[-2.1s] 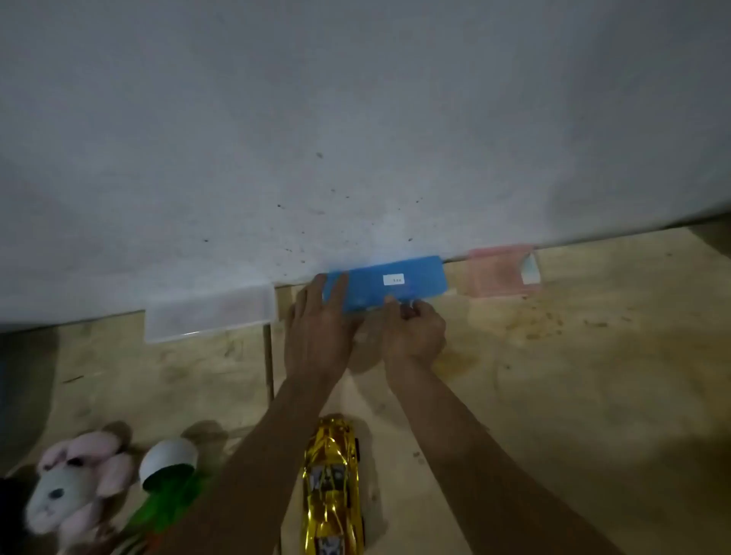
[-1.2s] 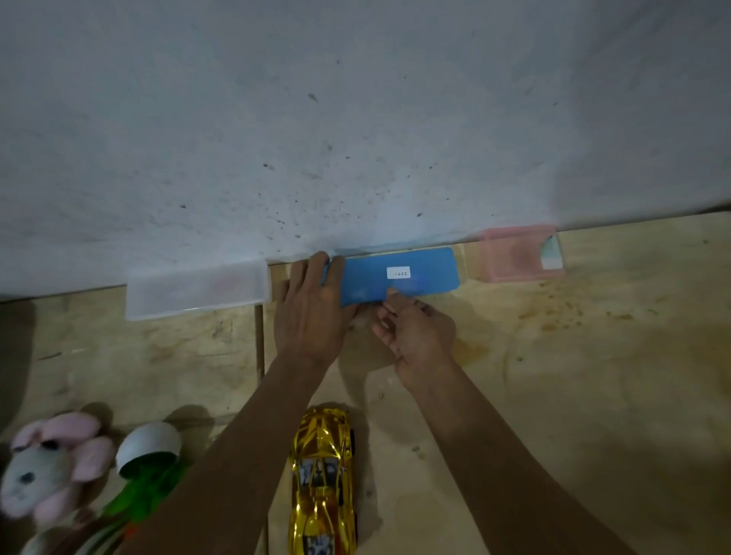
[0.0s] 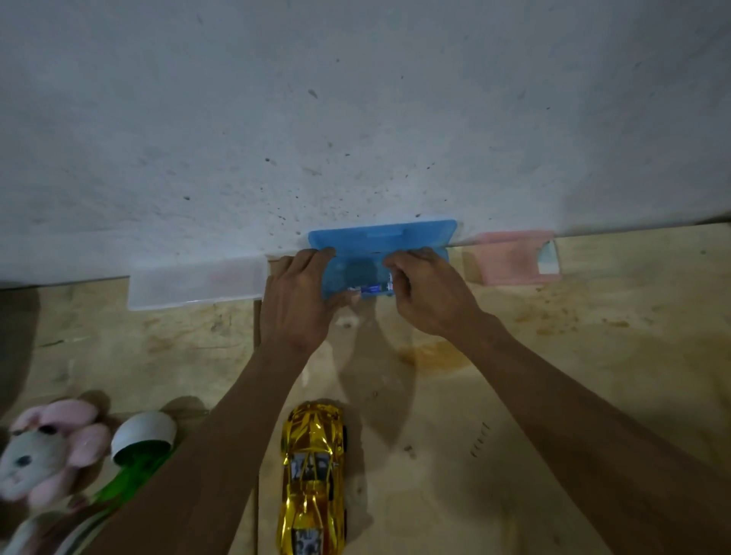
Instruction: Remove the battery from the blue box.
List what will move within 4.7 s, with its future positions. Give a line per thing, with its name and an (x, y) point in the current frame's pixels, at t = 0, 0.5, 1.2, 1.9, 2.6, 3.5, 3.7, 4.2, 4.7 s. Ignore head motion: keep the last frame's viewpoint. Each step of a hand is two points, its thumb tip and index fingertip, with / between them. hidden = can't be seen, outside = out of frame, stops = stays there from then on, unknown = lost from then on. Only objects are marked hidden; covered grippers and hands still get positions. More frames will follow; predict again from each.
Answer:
bunch of blue batteries: (375, 289) (378, 278) (382, 263) (386, 300) (389, 332) (395, 327) stops
left hand: (357, 294)/(327, 249) (346, 304)/(326, 252) (349, 307)/(329, 260) (347, 303)/(329, 260) (345, 302)/(328, 266) (345, 307)/(331, 276) (342, 301)/(328, 277) (344, 292)/(332, 269) (330, 329)/(310, 292)
right hand: (400, 272)/(388, 260) (357, 280)/(377, 283) (365, 257)/(387, 258) (369, 311)/(376, 316) (370, 315)/(379, 311) (414, 286)/(412, 271) (411, 286)/(408, 267) (416, 283)/(405, 268) (434, 339)/(426, 318)

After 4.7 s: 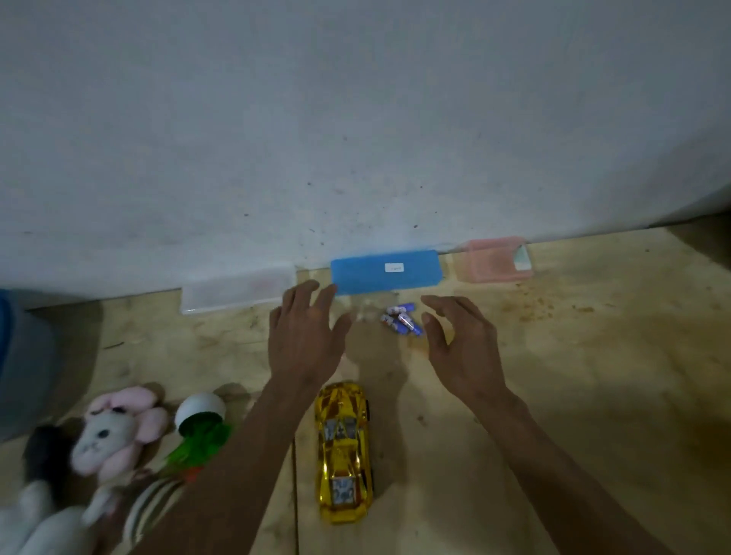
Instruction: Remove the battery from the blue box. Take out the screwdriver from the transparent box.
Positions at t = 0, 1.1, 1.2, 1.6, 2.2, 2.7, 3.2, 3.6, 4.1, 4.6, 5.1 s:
red and clear screwdriver: hidden hidden hidden hidden hidden (208, 304) (208, 304) (207, 309) (230, 262) (297, 276) (426, 398)
left hand: (349, 314)/(332, 287) (212, 319)/(197, 290) (209, 318)/(197, 289) (204, 318)/(196, 289) (214, 323)/(202, 292) (206, 326)/(176, 275) (193, 329)/(192, 332) (202, 328)/(197, 310) (203, 333)/(191, 303) (197, 324)/(186, 299) (328, 418)/(302, 366)
right hand: (432, 316)/(425, 300) (228, 294)/(246, 303) (233, 294)/(251, 305) (226, 294)/(252, 303) (230, 307)/(260, 313) (223, 278)/(258, 286) (217, 303)/(216, 297) (205, 302)/(211, 293) (221, 257)/(220, 245) (280, 254)/(284, 261) (429, 349)/(425, 338)

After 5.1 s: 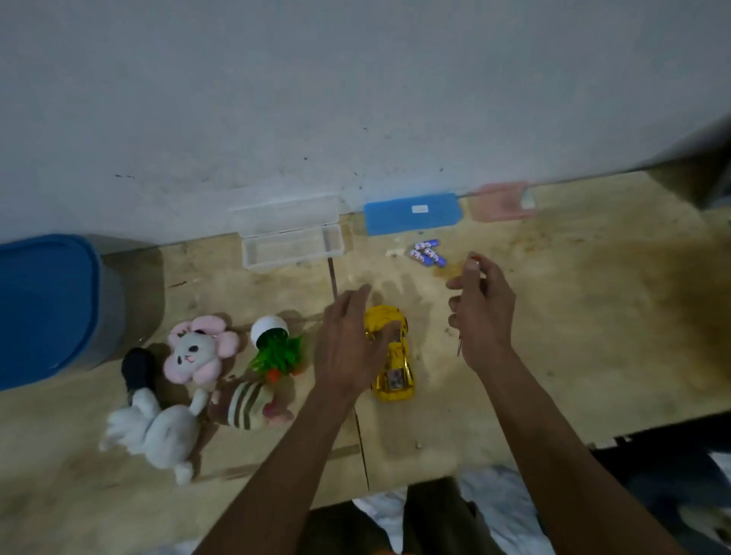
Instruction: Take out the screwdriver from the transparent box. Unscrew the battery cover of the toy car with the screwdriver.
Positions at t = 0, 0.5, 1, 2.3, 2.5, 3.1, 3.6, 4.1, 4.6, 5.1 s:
red and clear screwdriver: (471, 298) (527, 319) (533, 313) (579, 325) outside outside outside outside outside outside
gold toy car: (389, 352) (394, 340) (419, 361) (468, 420) (548, 376) (668, 351) (613, 362) (626, 375) (626, 375) (619, 361)
left hand: (394, 318)/(366, 283) (428, 353)/(405, 312) (436, 361)/(431, 321) (512, 474)/(443, 331) (585, 430)/(510, 289) (721, 411)/(617, 234) (674, 406)/(579, 240) (680, 421)/(598, 230) (673, 422)/(609, 227) (668, 417)/(610, 219)
right hand: (472, 261)/(466, 255) (521, 299)/(513, 289) (527, 298)/(517, 288) (597, 269)/(594, 235) outside outside outside outside outside unknown

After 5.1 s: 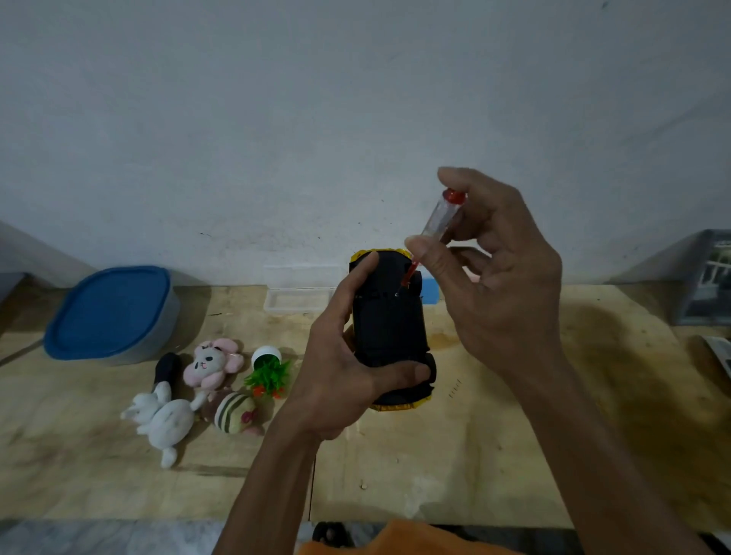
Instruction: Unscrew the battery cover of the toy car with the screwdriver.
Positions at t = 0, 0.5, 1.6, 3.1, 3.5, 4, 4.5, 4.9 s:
red and clear screwdriver: (431, 238) (429, 237) (422, 228) (398, 297) (368, 325) (426, 329) (424, 364) (426, 372)
gold toy car: (389, 328) (392, 328) (387, 327) (361, 343) (328, 371) (321, 371) (350, 359) (360, 363)
black battery cover: (388, 324) (388, 324) (388, 324) (359, 336) (330, 363) (378, 334) (404, 387) (407, 393)
left hand: (428, 376)/(388, 258) (428, 378)/(389, 258) (421, 375)/(380, 255) (386, 385)/(351, 277) (353, 414)/(323, 306) (341, 408)/(323, 317) (373, 386)/(341, 320) (380, 389)/(353, 325)
right hand: (417, 236)/(448, 174) (419, 238)/(446, 172) (425, 218)/(441, 156) (364, 309)/(360, 304) (335, 334)/(331, 327) (392, 317)/(392, 314) (411, 372)/(410, 368) (416, 381)/(420, 377)

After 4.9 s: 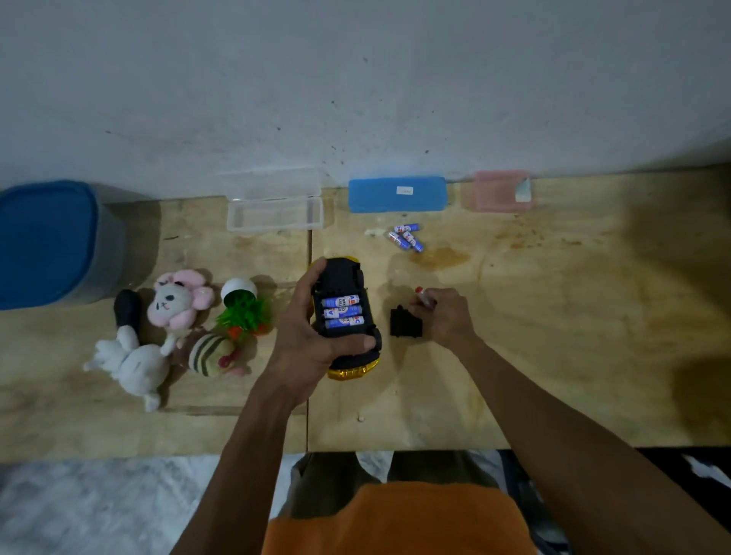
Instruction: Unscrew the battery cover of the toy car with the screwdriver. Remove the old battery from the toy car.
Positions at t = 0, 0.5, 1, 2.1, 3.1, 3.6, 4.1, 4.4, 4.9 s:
red and clear screwdriver: (428, 301) (441, 294) (449, 304) hidden hidden hidden (396, 357) stops
gold toy car: (345, 317) (349, 309) (361, 309) (287, 278) (286, 278) (299, 275) (297, 287) stops
blue AA battery: (340, 301) (340, 301) (340, 301) (307, 255) (294, 248) (312, 235) hidden hidden hidden
blue AA battery: (343, 311) (343, 311) (343, 311) (343, 311) (343, 311) (343, 311) (333, 265) stops
left hand: (371, 351)/(333, 263) (375, 344)/(339, 255) (386, 345)/(352, 254) (328, 327)/(277, 211) (318, 322)/(272, 205) (330, 320)/(286, 205) (321, 334)/(290, 212) (317, 335)/(289, 212) (314, 332)/(295, 215)
right hand: (416, 309)/(422, 310) (434, 285)/(432, 298) (442, 295)/(443, 298) (318, 270)/(313, 248) (289, 233)/(304, 220) (301, 227)/(318, 203) (300, 259)/(271, 264) (291, 265)/(262, 260) (298, 255)/(270, 267)

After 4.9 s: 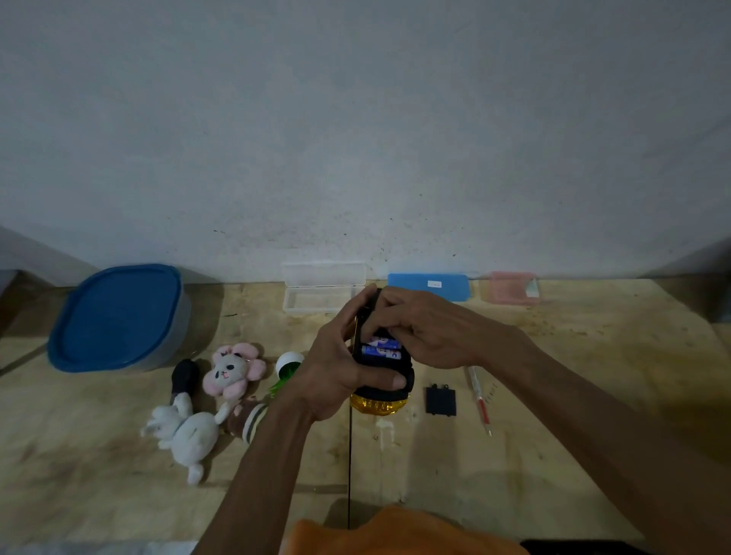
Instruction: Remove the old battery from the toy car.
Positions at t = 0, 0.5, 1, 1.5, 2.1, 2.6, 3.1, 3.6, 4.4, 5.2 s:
gold toy car: (382, 354) (390, 363) (384, 359) (371, 340) (363, 335) (358, 338) (359, 342) (350, 358) (402, 384) (397, 387)
blue AA battery: hidden hidden (408, 321) hidden hidden (413, 348) (406, 344) (384, 347) hidden hidden
blue AA battery: (382, 352) (382, 352) (382, 352) (382, 352) (363, 343) (359, 340) (355, 346) (333, 362) (490, 368) hidden
left hand: (398, 387)/(383, 295) (409, 395)/(396, 308) (403, 391)/(385, 297) (394, 376)/(358, 285) (394, 372)/(350, 285) (388, 373)/(344, 289) (387, 377)/(346, 292) (380, 394)/(346, 308) (419, 416)/(399, 348) (420, 428)/(390, 355)
right hand: (387, 325)/(362, 333) (390, 328)/(378, 335) (373, 333)/(362, 318) (405, 304)/(388, 327) (390, 327)/(375, 334) (391, 329)/(380, 329) (373, 329)/(376, 325) (351, 333)/(356, 326) (478, 354)/(470, 365) (504, 362)/(492, 370)

